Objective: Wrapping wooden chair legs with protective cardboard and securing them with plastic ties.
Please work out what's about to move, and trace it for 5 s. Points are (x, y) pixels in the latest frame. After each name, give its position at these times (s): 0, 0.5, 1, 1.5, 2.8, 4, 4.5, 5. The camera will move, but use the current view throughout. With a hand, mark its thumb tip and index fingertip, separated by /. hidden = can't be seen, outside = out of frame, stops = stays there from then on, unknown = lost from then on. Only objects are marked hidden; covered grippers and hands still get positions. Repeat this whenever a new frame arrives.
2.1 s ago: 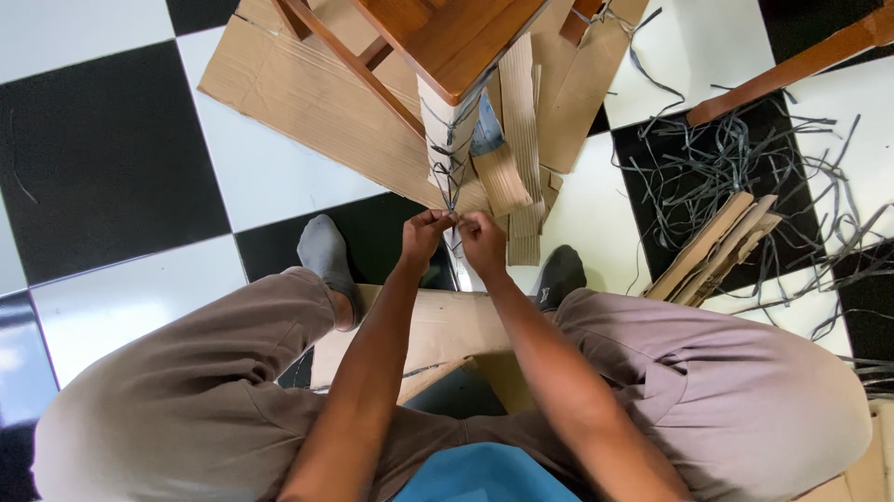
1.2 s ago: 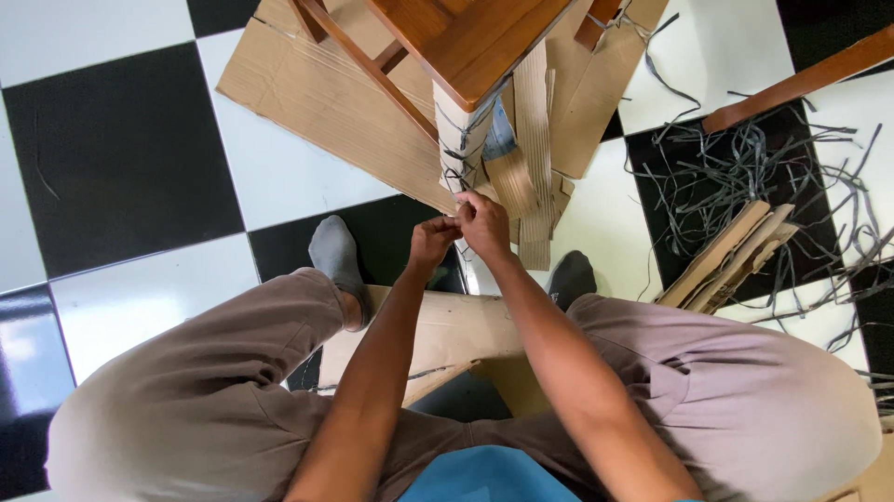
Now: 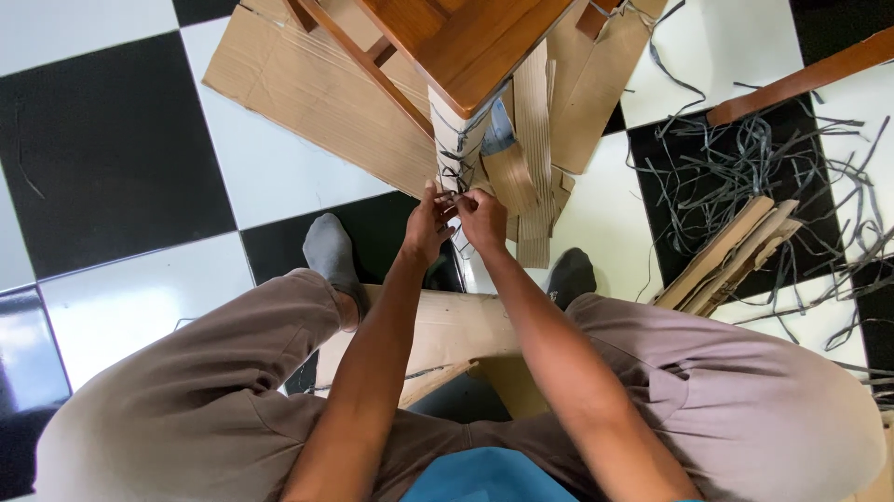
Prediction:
left hand: (429, 179)/(449, 193) (445, 212)/(453, 198) (442, 206)/(441, 206) (423, 195)/(422, 196) (458, 216)/(455, 217) (446, 194)/(450, 197) (447, 196)/(449, 198) (447, 205)/(448, 197)
right hand: (458, 198)/(460, 204) (459, 205)/(454, 202) (464, 213)/(463, 210) (487, 190)/(488, 189) (452, 212)/(461, 206) (456, 202)/(455, 202) (460, 201)/(456, 194) (452, 206)/(449, 200)

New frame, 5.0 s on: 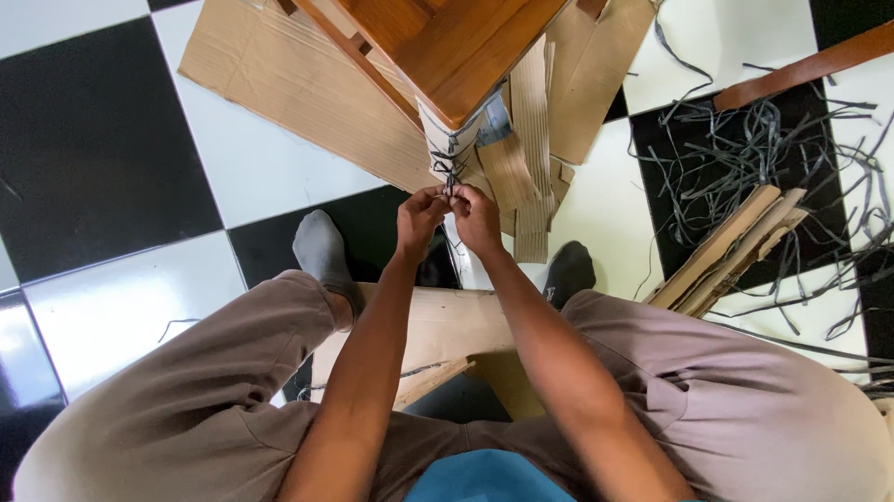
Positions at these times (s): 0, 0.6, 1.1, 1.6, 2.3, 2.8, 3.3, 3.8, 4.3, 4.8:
dark plastic tie: (450, 183) (448, 178) (450, 172) (451, 176) (444, 176) (445, 172) (446, 179) (488, 214) stops
left hand: (446, 198)/(446, 190) (435, 178)/(434, 177) (435, 171)/(437, 172) (437, 173)/(432, 168) (444, 175)/(441, 178) (446, 182)/(440, 184) (447, 190)/(442, 190) (432, 210)/(426, 206) (350, 32)/(347, 35) (478, 32)/(474, 3)
right hand: (451, 200)/(448, 193) (460, 201)/(461, 197) (455, 195)/(455, 200) (442, 207)/(441, 205) (444, 211)/(438, 206) (446, 215)/(444, 213) (446, 219)/(441, 217) (471, 238)/(469, 236) (543, 127)/(539, 122) (558, 162)/(575, 152)

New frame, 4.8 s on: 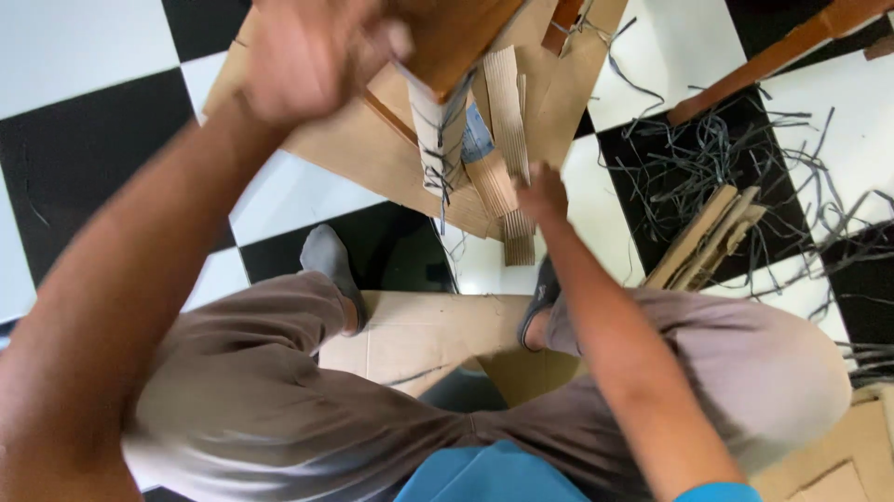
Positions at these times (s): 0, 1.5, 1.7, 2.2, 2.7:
plain corrugated cardboard strip: (508, 151) (593, 188) (594, 153) (546, 170) (623, 209)
cardboard strip with blue label: (478, 141) (478, 141) (478, 141) (531, 194) (640, 210)
left hand: (406, 60)/(399, 39) (423, 226)/(428, 211) (431, 244)/(436, 231) (433, 241)/(437, 230) (423, 212)/(424, 199)
right hand: (517, 180)/(533, 172) (611, 266)/(620, 255) (587, 246)/(596, 233) (566, 251)/(574, 247) (604, 279)/(632, 283)

